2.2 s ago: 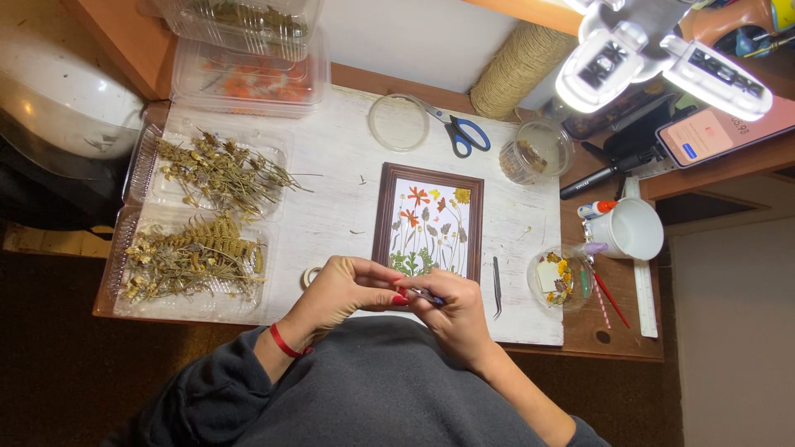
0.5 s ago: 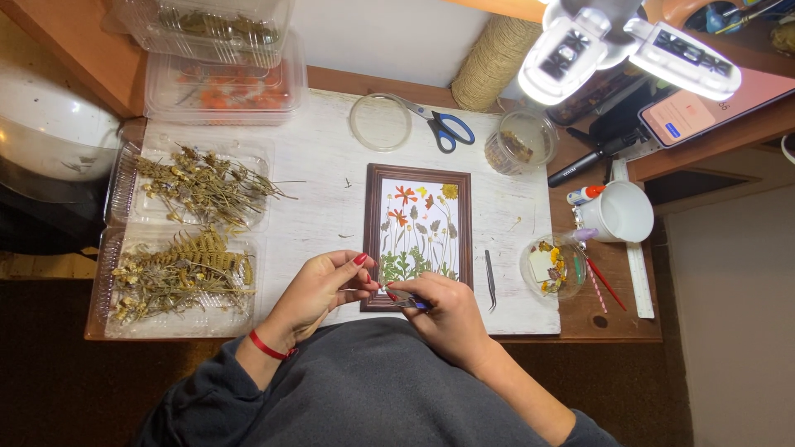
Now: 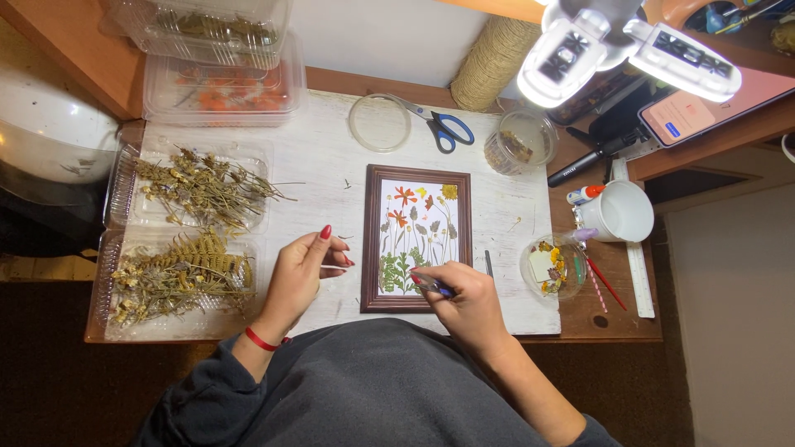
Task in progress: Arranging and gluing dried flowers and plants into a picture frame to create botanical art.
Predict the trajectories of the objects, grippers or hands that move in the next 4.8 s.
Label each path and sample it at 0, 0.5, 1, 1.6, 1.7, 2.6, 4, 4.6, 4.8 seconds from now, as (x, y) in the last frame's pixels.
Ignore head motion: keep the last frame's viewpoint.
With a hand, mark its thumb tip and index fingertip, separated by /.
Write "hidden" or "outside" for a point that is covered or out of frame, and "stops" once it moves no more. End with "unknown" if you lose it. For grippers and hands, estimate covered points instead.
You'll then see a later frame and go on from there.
purple thread snips: (434, 286) (450, 280) (450, 276) (478, 266) (482, 266) (477, 265) (457, 254) (454, 253) (444, 251)
left hand: (327, 237)/(343, 252) (323, 235)/(336, 250) (330, 239)/(343, 248) (333, 227)/(337, 220) (335, 225)/(339, 225) (331, 224)/(346, 234) (368, 311)/(407, 235) (319, 255)/(414, 239) (359, 254)/(392, 245)
right hand: (427, 283)/(416, 270) (443, 278)/(433, 264) (442, 276)/(433, 262) (472, 268)/(464, 251) (474, 267)/(467, 249) (469, 265)/(462, 250) (423, 262)/(413, 259) (421, 261)/(412, 261) (412, 256)/(404, 254)

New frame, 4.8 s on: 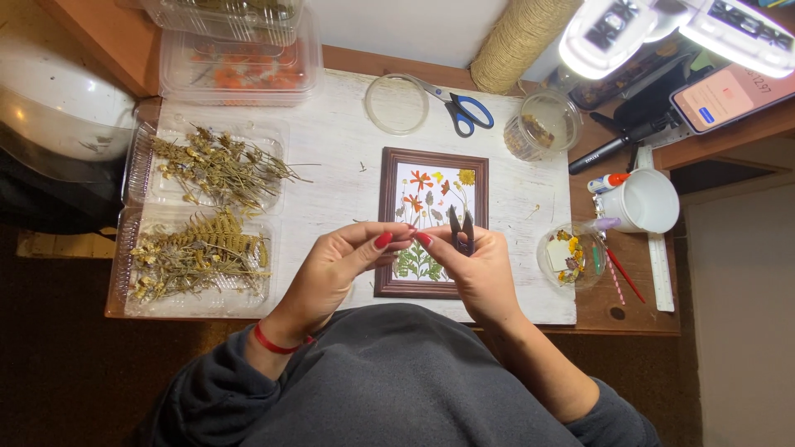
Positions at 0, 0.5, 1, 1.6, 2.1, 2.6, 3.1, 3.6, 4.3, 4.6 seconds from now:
purple thread snips: (461, 235) (436, 237) (432, 231) (422, 236) (414, 241) (429, 239) (482, 241) (527, 253) (503, 281) (470, 294)
small roll of white tape: (321, 268) (321, 268) (321, 268) (321, 268) (321, 268) (321, 268) (321, 268) (327, 265) (385, 302) (411, 310)
left hand: (375, 234)/(407, 227) (392, 257)/(396, 237) (379, 249)/(392, 234) (387, 258)/(393, 232) (380, 251)/(387, 239) (355, 219)/(352, 216) (336, 223)/(340, 218) (331, 300)/(339, 267) (376, 320)/(388, 292) (401, 322)/(417, 294)
right hand: (428, 239)/(419, 237) (412, 248)/(403, 250) (425, 241)/(409, 253) (405, 248)/(416, 262) (398, 254)/(415, 269) (403, 256)/(392, 252) (458, 254)/(447, 249) (502, 258)/(493, 250) (479, 284)/(469, 277) (444, 302)/(434, 292)

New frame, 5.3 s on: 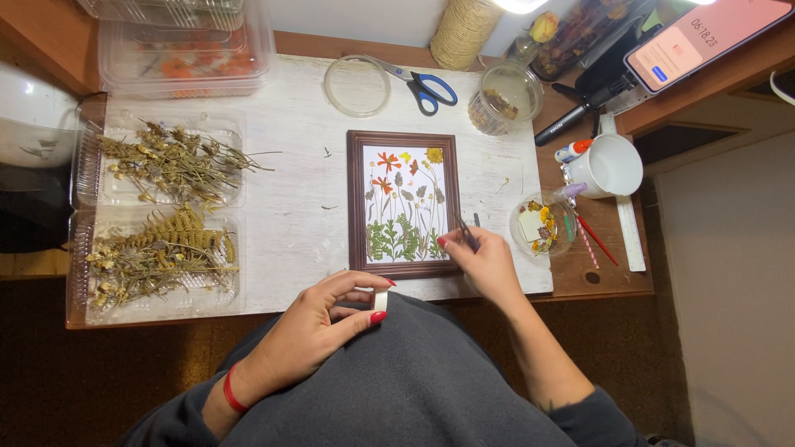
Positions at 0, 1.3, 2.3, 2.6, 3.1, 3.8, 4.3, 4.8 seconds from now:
purple thread snips: (467, 236) hidden (458, 222) (498, 231) (503, 253) (499, 249) (496, 239) (496, 239)
small roll of white tape: (380, 302) (343, 279) (351, 276) (365, 277) (371, 271) (363, 272) (358, 273) (357, 276)
left hand: (375, 315)/(389, 289) (347, 293)/(363, 263) (353, 291)/(364, 260) (360, 293)/(374, 263) (360, 287)/(375, 255) (358, 287)/(372, 259) stops
right hand: (445, 244)/(443, 244) (412, 218)/(417, 210) (441, 235)/(445, 239) (485, 236)/(495, 237) (498, 262)/(511, 250) (494, 255)/(506, 244) (471, 249)/(480, 237) (494, 249)/(492, 238)

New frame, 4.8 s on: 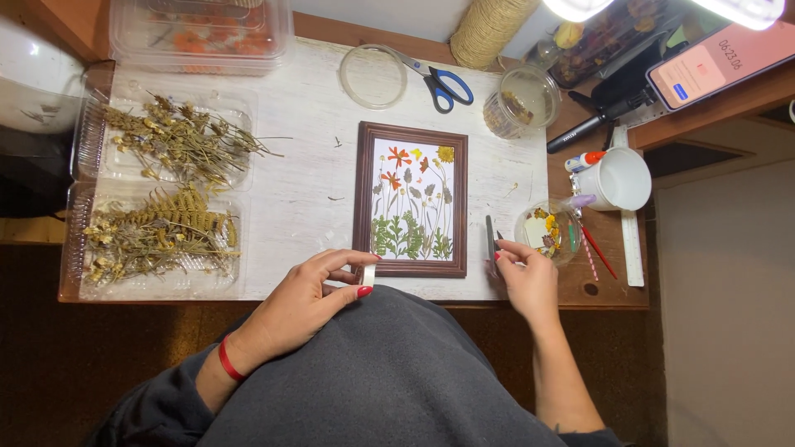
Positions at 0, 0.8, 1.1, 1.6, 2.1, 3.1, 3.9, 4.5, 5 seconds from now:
purple thread snips: (502, 242) (502, 242) (507, 255) (515, 249) (502, 261) (409, 272) (416, 284) (405, 272) (410, 278)
right hand: (501, 256)/(500, 244) (490, 258)/(491, 249) (505, 260)/(510, 249) (518, 263)/(522, 248) (515, 251)/(504, 244) (415, 273)/(409, 278) (410, 285)/(414, 282) (414, 279)/(414, 279) (400, 282)/(409, 279)

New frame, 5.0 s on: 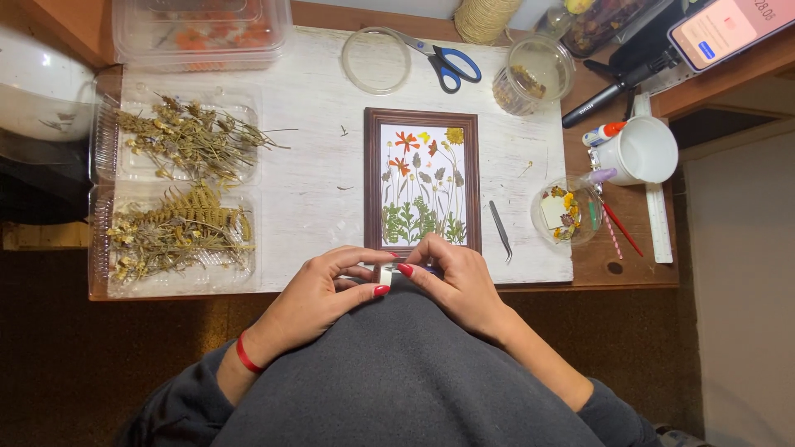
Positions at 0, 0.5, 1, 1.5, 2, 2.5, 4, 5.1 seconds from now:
purple thread snips: (416, 266) (410, 267) (416, 268) (525, 248) (518, 244) (510, 242) (513, 249) (513, 249)
small roll of white tape: (384, 276) (383, 279) (382, 273) (322, 237) (315, 242) stops
left hand: (377, 291)/(393, 260) (378, 293)/(393, 266) (376, 289)/(391, 258) (325, 247)/(330, 224) (333, 230)/(339, 206) (335, 235)/(330, 200) (325, 273)/(394, 214) (192, 223)/(262, 188)
right hand: (407, 270)/(416, 267) (403, 273)/(412, 268) (405, 272)/(415, 260) (522, 258)/(530, 238) (518, 259)/(530, 236) (512, 251)/(515, 240) (415, 227)/(393, 228) (355, 180)/(353, 173)

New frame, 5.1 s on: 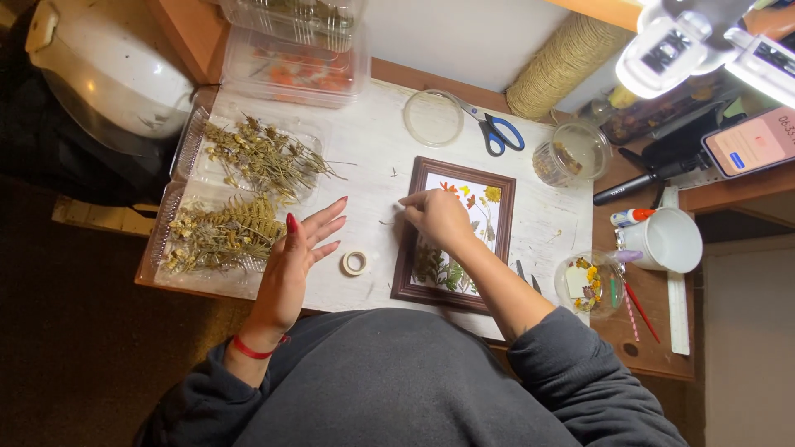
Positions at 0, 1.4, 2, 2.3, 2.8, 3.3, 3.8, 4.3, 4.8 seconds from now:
black curved tweezers: (520, 271) (528, 276) (538, 257) (512, 240) (501, 235) (505, 235) (509, 235) (504, 227) (496, 225)
left hand: (291, 221)/(341, 203) (409, 267)/(430, 250) (429, 304)/(440, 262) (427, 303)/(435, 262) (424, 301)/(433, 260) (444, 307)/(452, 263) (470, 316)/(488, 270) (470, 313)/(483, 265) (469, 311)/(472, 264)
right hand: (406, 211)/(404, 205) (532, 297)/(540, 299) (523, 270)/(518, 262) (501, 250)/(502, 249) (493, 245)/(495, 247) (496, 248)/(496, 248) (502, 247)/(506, 240) (495, 239)/(503, 233) (490, 238)/(496, 232)

